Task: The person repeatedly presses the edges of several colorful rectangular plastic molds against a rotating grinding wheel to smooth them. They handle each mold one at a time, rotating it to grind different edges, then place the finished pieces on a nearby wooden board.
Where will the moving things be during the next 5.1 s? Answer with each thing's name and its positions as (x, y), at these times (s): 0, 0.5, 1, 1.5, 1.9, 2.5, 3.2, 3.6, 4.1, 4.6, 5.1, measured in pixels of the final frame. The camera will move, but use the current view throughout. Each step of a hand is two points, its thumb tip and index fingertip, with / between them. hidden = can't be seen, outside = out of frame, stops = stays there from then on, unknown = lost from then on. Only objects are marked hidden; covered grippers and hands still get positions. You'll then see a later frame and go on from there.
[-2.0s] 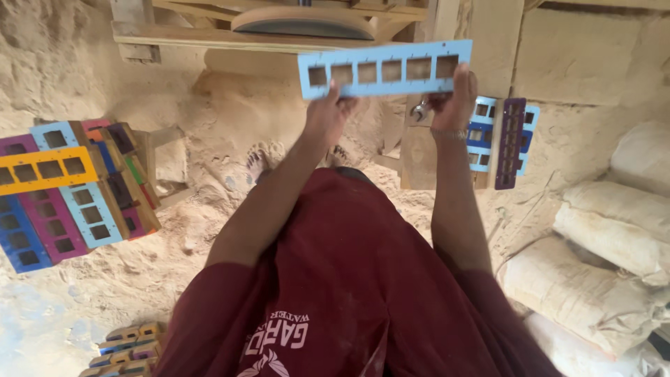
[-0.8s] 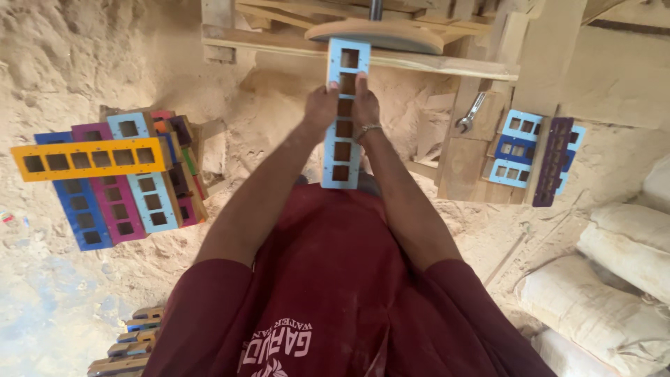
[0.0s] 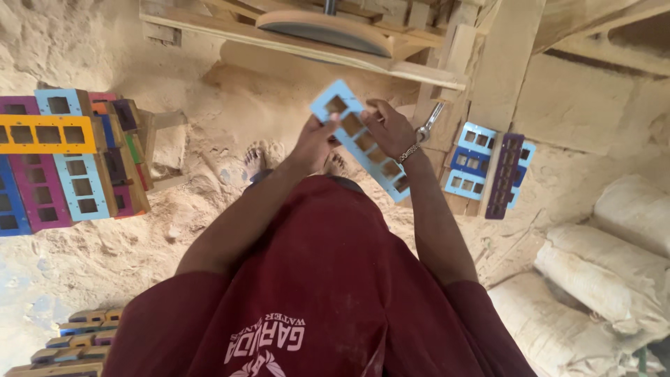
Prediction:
light blue six-hole mold: (363, 140) (361, 81) (327, 114) (320, 136) (296, 117) (277, 110) (318, 137) (353, 84) (318, 113) (309, 126) (285, 111)
left hand: (336, 116)/(340, 110) (307, 68)/(318, 72) (307, 60)/(319, 71) (330, 113)/(330, 92) (247, 145)/(246, 146) (225, 134)/(239, 142) (264, 122)/(258, 105) (301, 62)/(318, 70) (293, 63)/(309, 73) (305, 104)/(308, 81) (241, 146)/(252, 150)
right hand: (372, 118)/(380, 111) (420, 86)/(401, 103) (368, 165)/(340, 166) (355, 126)/(360, 107) (345, 82)/(331, 87) (321, 59)/(319, 81) (372, 146)/(360, 144) (406, 94)/(401, 97) (353, 160)/(336, 159) (330, 122)/(342, 98) (325, 70)/(313, 78)

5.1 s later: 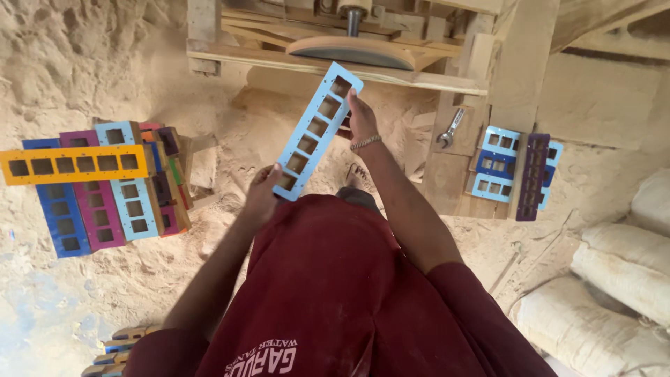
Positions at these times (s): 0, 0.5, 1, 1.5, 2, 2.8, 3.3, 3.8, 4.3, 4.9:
light blue six-hole mold: (316, 131) (298, 121) (323, 113) (355, 126) (321, 97) (321, 72) (345, 73) (372, 77) (401, 81) (505, 136)
left hand: (276, 167)/(286, 170) (256, 148)/(267, 157) (278, 142)/(265, 120) (305, 163)/(285, 134) (271, 104)/(274, 111) (274, 62)/(277, 70) (301, 65)/(304, 74) (331, 69)/(333, 77) (364, 71)/(365, 80) (425, 119)/(436, 123)
right hand: (353, 90)/(341, 98) (332, 76)/(325, 96) (384, 104)/(361, 106) (445, 133)/(416, 115) (397, 107)/(377, 101) (389, 74)/(373, 79) (415, 78)/(400, 79) (440, 83)/(425, 82) (470, 86)/(453, 85) (574, 179)/(564, 145)

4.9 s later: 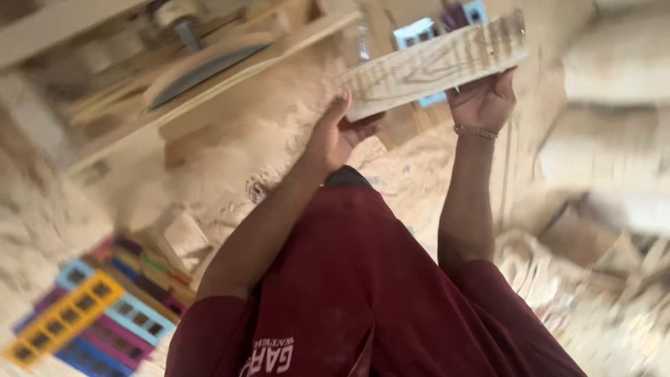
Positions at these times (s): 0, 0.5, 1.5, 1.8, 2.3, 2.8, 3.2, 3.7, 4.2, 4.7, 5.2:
light blue six-hole mold: (434, 66) (471, 163) (447, 74) (447, 74) (473, 66) (468, 58) (482, 69) (463, 43) stops
dark purple six-hole mold: (453, 18) (453, 18) (497, 73) (496, 72) (513, 69) (499, 51) (510, 65) (486, 36) stops
steel open-ended wrench: (362, 42) (362, 42) (362, 42) (362, 42) (362, 42) (362, 42) (362, 42) (362, 42) (362, 42) (362, 42) (364, 58)
left hand: (344, 106)/(359, 99) (319, 172)/(316, 171) (317, 191)/(307, 191) (323, 188)/(312, 187) (327, 187)/(316, 186) (335, 194)/(322, 194) (319, 200)/(310, 202) (213, 151)/(190, 139) (265, 211)/(246, 206) (367, 172)/(355, 162) (366, 79)/(352, 77)
right hand: (521, 73)/(493, 45) (447, 155)/(468, 137) (459, 91)/(477, 82) (462, 87)/(480, 70) (479, 86)/(493, 67) (466, 74)/(479, 51) (480, 62)/(487, 49) (385, 220)/(385, 218) (395, 172)/(400, 164) (491, 116)/(496, 114) (517, 44)/(502, 57)

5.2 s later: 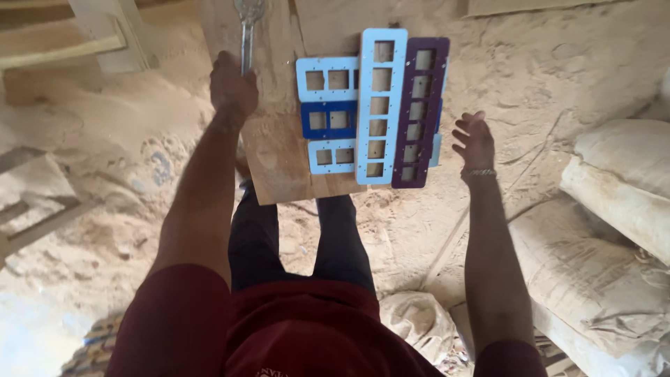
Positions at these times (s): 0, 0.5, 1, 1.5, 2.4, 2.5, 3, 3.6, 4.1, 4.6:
light blue six-hole mold: (380, 107) (380, 107) (373, 93) (376, 84) (352, 31) (351, 29) (359, 18) (337, 7) stops
dark purple six-hole mold: (421, 112) (421, 112) (412, 100) (416, 88) (393, 33) (393, 29) (400, 18) (381, 8) stops
set of three light and dark blue molds: (354, 119) (349, 110) (348, 104) (352, 96) (320, 20) (321, 18) (229, 49) stops
steel open-ended wrench: (247, 44) (278, 163) (285, 143) stops
left hand: (252, 73)/(233, 63) (288, 179)/(277, 177) (335, 114)/(288, 86) (329, 112)/(291, 84) (302, 25)/(265, 13) (303, 23)/(269, 15) (360, 51)/(333, 13) (331, 169)/(319, 140) outside outside
right hand: (480, 113)/(464, 114) (450, 91)/(420, 89) (438, 94)/(431, 70) (418, 88)/(436, 67) outside outside outside (444, 59)/(469, 52) (299, 268)/(311, 268) (156, 216)/(160, 202)

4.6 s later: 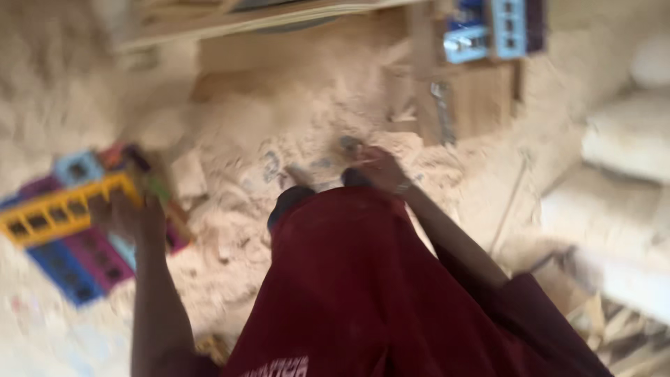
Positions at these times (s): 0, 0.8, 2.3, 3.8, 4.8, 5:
yellow six-hole mold: (69, 210) (355, 116) (356, 30) (318, 93) (367, 76) (378, 95)
left hand: (152, 188)/(121, 183) (306, 133)/(292, 119) (325, 47)/(321, 46) (304, 70)/(306, 67) (357, 49)/(356, 58) (357, 69)/(351, 59)
right hand: (361, 165)/(360, 157) (417, 152)/(407, 127) (432, 14)/(419, 40) (329, 55)/(316, 62) (382, 35)/(364, 54) (370, 56)/(369, 65)

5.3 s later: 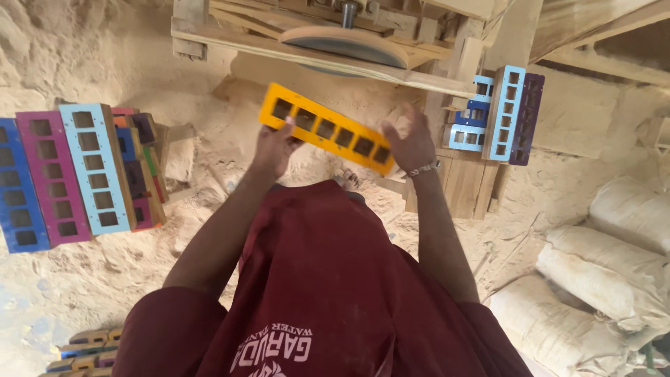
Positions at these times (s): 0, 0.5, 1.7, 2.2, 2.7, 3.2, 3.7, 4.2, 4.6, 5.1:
yellow six-hole mold: (329, 129) (281, 60) (420, 88) (378, 135) (330, 124) (325, 123) (380, 135) (381, 149) (385, 108) (365, 105)
left hand: (293, 119)/(294, 109) (235, 53)/(239, 49) (379, 90)/(374, 88) (356, 145)/(349, 119) (321, 100)/(323, 112) (317, 98)/(320, 111) (373, 113)/(369, 123) (347, 121)/(353, 115) (339, 91)/(344, 86) (333, 76)/(335, 73)
right hand: (380, 126)/(404, 108) (350, 71)/(338, 90) (483, 102)/(464, 112) (389, 131)/(408, 110) (348, 101)/(330, 107) (342, 93)/(324, 111) (400, 110)/(379, 121) (408, 141)/(417, 128) (454, 125)/(431, 125) (426, 136)/(403, 138)

